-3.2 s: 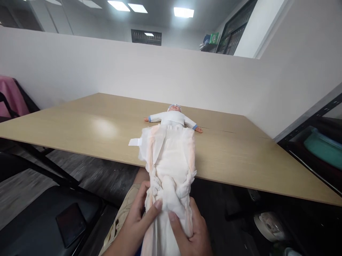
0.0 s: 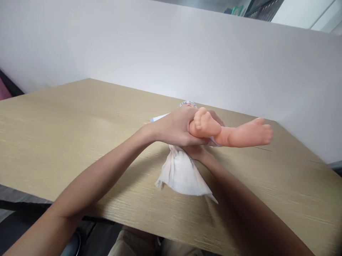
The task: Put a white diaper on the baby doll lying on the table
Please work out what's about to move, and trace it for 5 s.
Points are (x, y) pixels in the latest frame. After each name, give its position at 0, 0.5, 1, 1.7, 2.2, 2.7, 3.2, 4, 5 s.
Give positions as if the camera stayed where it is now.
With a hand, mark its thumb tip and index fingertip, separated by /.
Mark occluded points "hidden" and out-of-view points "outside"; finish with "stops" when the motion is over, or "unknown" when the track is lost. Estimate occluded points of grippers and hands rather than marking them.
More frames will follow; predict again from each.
baby doll in white outfit: (193, 127) (197, 134) (207, 152) (192, 145) stops
white disposable diaper: hidden (183, 169) (185, 172) (185, 172) (184, 167) (189, 136) (187, 149) (185, 156) (186, 157)
left hand: (211, 142)/(215, 137) (205, 151)/(220, 143) (181, 178)/(195, 168) (155, 171)/(174, 176) (166, 179)/(170, 174) (185, 117)/(180, 121) (182, 127)/(174, 135) (210, 153)/(205, 141) (207, 153)/(205, 138)

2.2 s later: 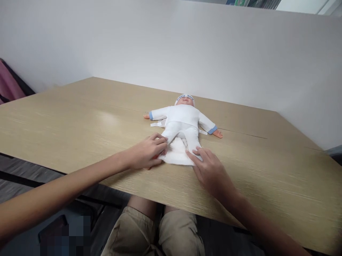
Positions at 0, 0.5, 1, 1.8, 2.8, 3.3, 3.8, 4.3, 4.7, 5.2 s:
white disposable diaper: (177, 149) (184, 124) (181, 135) (180, 142) (181, 142) (180, 136) (176, 134) (174, 136) (174, 136) (179, 137)
left hand: (162, 159)/(165, 155) (179, 106)/(175, 110) (176, 115)/(169, 122) (202, 137)/(198, 128) (199, 137)/(198, 125) (170, 123)/(176, 119) (168, 121)/(166, 126) (157, 132)/(150, 132) (162, 124)/(153, 127) (176, 112)/(174, 121)
right hand: (195, 162)/(186, 151) (197, 113)/(194, 119) (195, 120)/(192, 128) (203, 142)/(209, 146) (198, 130)/(196, 128) (196, 141)/(192, 126) (176, 119)/(174, 118) (168, 125)/(170, 122) (168, 126)/(169, 121) (175, 118)/(172, 113)

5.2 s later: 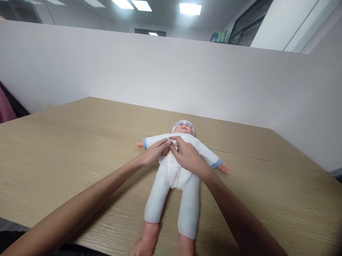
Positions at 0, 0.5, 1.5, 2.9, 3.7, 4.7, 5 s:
baby doll in white outfit: (179, 161) (179, 161) (179, 161) (179, 161) (179, 161) (179, 156) (192, 180)
white disposable diaper: (176, 168) (174, 168) (179, 161) (178, 164) (178, 163) (179, 163) (199, 196)
left hand: (172, 140)/(171, 149) (168, 144)/(166, 145) (173, 178)/(165, 180) (172, 169)/(170, 168) (168, 171)/(169, 169) (161, 142)/(153, 138) (161, 163)/(148, 158)
right hand: (172, 146)/(168, 140) (180, 146)/(172, 135) (182, 183)/(181, 182) (183, 176)/(184, 179) (187, 177)/(188, 177) (197, 148)/(199, 147) (206, 163)/(202, 157)

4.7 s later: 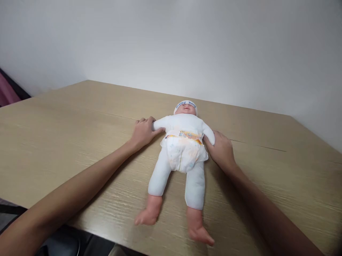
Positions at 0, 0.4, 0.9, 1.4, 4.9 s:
baby doll in white outfit: (183, 144) (198, 173) hidden outside outside
white disposable diaper: (183, 151) (205, 189) outside outside outside
left hand: (164, 129)/(156, 124) (163, 152)/(148, 146) unknown
right hand: (205, 136)/(206, 135) (216, 154)/(211, 146) outside outside outside/(218, 242)

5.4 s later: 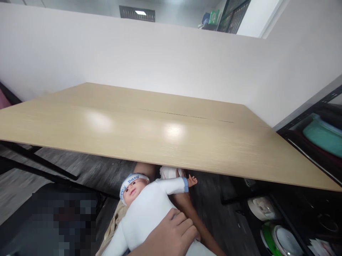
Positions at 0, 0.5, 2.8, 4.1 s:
baby doll in white outfit: (158, 223) (157, 222) (175, 159) (174, 118)
left hand: (195, 240)/(192, 236) (198, 244)/(197, 238) (143, 145)/(145, 138) (151, 112)/(149, 106)

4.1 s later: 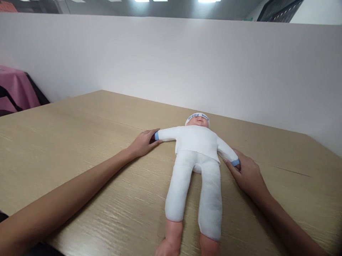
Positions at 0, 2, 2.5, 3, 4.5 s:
baby doll in white outfit: (197, 155) (202, 170) (202, 170) (202, 170) (201, 165)
left hand: (162, 141)/(160, 130) outside unknown
right hand: (226, 158)/(227, 151) outside unknown

